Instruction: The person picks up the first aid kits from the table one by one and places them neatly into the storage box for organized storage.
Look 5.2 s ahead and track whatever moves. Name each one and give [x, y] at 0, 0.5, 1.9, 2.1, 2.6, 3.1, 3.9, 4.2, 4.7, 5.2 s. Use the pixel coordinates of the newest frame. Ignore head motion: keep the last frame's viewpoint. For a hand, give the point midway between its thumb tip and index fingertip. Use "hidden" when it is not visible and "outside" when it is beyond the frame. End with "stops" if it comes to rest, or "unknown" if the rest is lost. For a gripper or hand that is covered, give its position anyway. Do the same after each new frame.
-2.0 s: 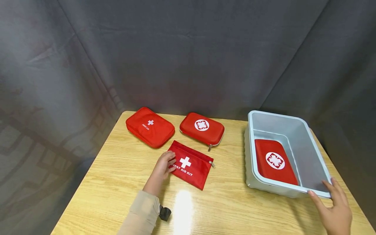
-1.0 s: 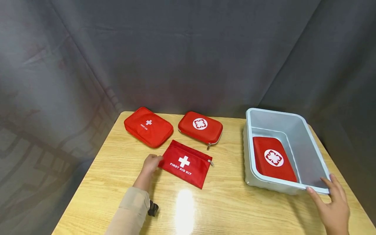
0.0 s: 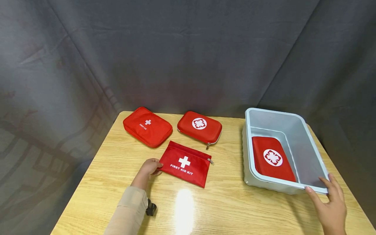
flat red first aid kit zipper pouch: [186, 164] [185, 162] [186, 160] [187, 160] [190, 156] [197, 153] [209, 146] [212, 146] [217, 147] [224, 148]
left hand: [164, 166] [164, 162] [166, 157] [167, 156] [169, 153] [175, 148] [184, 142] [187, 141] [193, 141] [200, 140]

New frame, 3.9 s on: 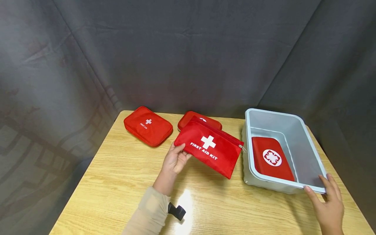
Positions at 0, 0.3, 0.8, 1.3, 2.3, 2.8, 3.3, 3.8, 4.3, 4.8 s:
flat red first aid kit zipper pouch: [209, 146] [213, 145] [218, 146] [224, 147] [234, 147] [240, 146] [244, 144] [251, 142] [259, 141] [269, 143]
left hand: [185, 141] [188, 140] [193, 140] [201, 139] [211, 137] [217, 136] [224, 132] [231, 129] [240, 128] [251, 129]

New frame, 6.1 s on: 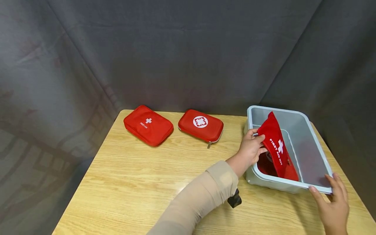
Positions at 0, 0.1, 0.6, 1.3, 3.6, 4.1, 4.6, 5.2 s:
flat red first aid kit zipper pouch: [277, 144] [277, 144] [279, 146] [281, 149] hidden hidden [277, 153] [276, 153]

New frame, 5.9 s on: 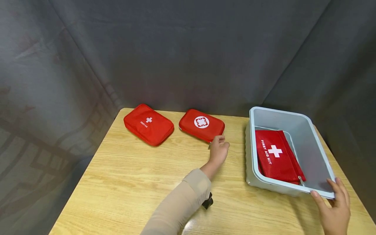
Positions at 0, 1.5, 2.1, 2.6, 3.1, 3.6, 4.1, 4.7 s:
left hand: [230, 141] [208, 137] [205, 136] stops

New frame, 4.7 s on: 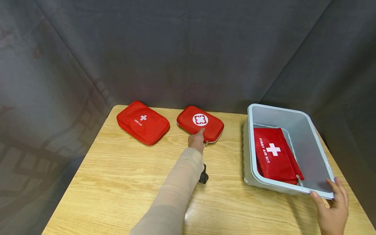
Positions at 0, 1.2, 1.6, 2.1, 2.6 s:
red hard-shell first aid case with round emblem: [200, 123] [211, 119] [219, 119] [219, 116] [226, 113]
left hand: [203, 133] [212, 129] [218, 129] [217, 126] [223, 124]

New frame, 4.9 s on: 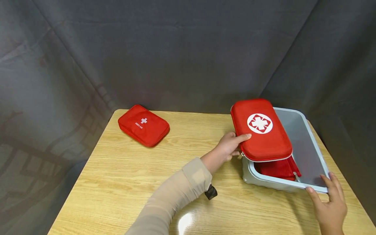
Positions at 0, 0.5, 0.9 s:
red hard-shell first aid case with round emblem: [260, 128] [264, 131] [267, 133]

